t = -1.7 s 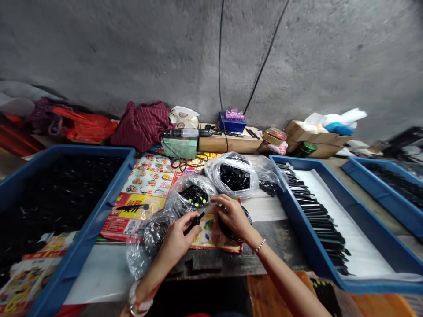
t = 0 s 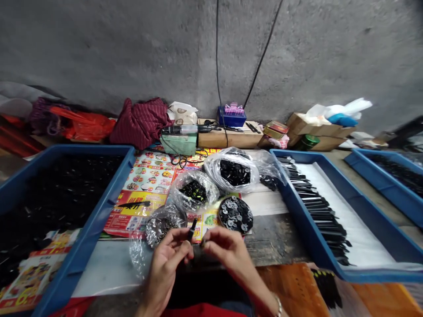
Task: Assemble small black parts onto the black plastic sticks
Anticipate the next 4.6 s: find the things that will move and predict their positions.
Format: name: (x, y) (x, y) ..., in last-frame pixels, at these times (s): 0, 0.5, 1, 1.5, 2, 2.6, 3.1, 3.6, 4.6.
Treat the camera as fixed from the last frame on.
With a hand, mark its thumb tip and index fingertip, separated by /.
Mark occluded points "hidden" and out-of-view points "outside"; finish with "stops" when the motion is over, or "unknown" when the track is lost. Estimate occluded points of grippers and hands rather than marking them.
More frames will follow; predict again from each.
black plastic stick: (190, 235) (211, 244) (220, 255) (213, 264) (213, 265) (219, 277) stops
small black part with green dot: (203, 242) (206, 261) (209, 282) (213, 305) (218, 289) (223, 274) (223, 271) stops
left hand: (192, 240)/(189, 232) (214, 253)/(205, 241) (224, 265)/(220, 254) (211, 266)/(218, 260) (210, 267)/(219, 261) (217, 279)/(219, 272) (214, 280)/(221, 276) (215, 280)/(222, 280) (221, 280)/(217, 271)
right hand: (202, 244)/(203, 244) (196, 292)/(197, 288) (212, 311)/(202, 300) (212, 299)/(198, 304) (212, 303)/(200, 303) (227, 274)/(222, 271) (228, 275)/(222, 270) (226, 277)/(219, 270) (228, 273)/(223, 268)

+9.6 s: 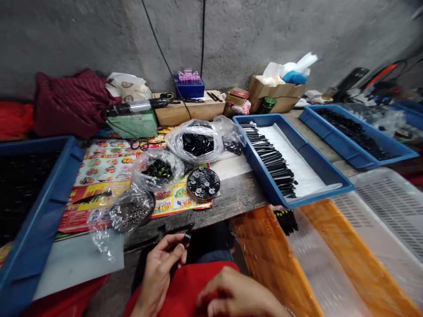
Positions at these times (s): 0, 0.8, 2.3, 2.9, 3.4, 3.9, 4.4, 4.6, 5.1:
black plastic stick: (184, 244) (185, 265) (199, 262) (194, 251) (208, 245) (204, 248) stops
small black part with green dot: (187, 239) (189, 256) (203, 256) (197, 246) (211, 241) (206, 243) stops
left hand: (186, 245)/(184, 239) (190, 263)/(187, 255) (206, 264)/(203, 260) (196, 255)/(196, 251) (209, 244)/(209, 244) (203, 248)/(203, 246) (202, 250)/(202, 248) (202, 248)/(203, 247) (205, 249)/(205, 247)

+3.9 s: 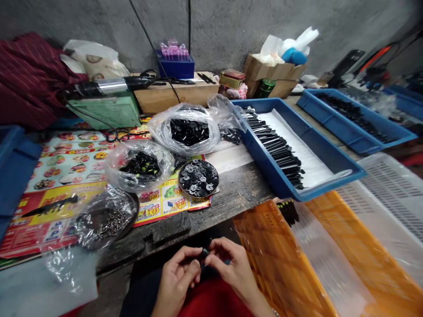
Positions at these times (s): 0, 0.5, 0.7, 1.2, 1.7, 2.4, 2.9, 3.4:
black plastic stick: (203, 258) (200, 258) (202, 256) (202, 258) (203, 256) (206, 255) (207, 263) (210, 277)
left hand: (202, 260)/(203, 255) (201, 262)/(201, 258) (202, 259)/(202, 256) (205, 260)/(204, 256) (206, 263)/(205, 255) (202, 264)/(203, 257) (201, 265)/(196, 260) (207, 278)/(196, 271)
right hand: (204, 257)/(208, 255) (203, 256)/(209, 264) (201, 252)/(206, 269) (204, 252)/(212, 269) (206, 256)/(207, 257) (203, 258)/(201, 250) (205, 261)/(202, 261) (214, 259)/(203, 254)

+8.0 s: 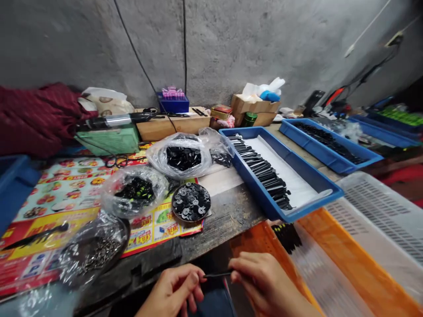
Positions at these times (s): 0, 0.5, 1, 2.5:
black plastic stick: (217, 275) (210, 291) (224, 242) hidden
right hand: (234, 273)/(233, 285) (220, 286)/(221, 291) (236, 223)/(229, 235) (203, 169)/(201, 172)

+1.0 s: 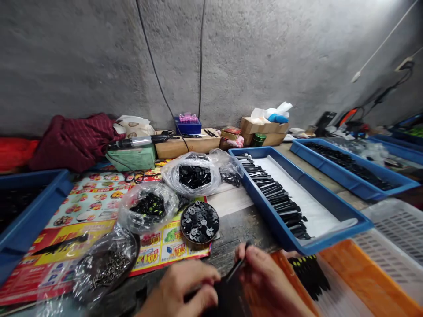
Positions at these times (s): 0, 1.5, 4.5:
black plastic stick: (234, 269) hidden outside
right hand: (246, 248)/(239, 261) (213, 187)/(211, 189) outside/(211, 316)

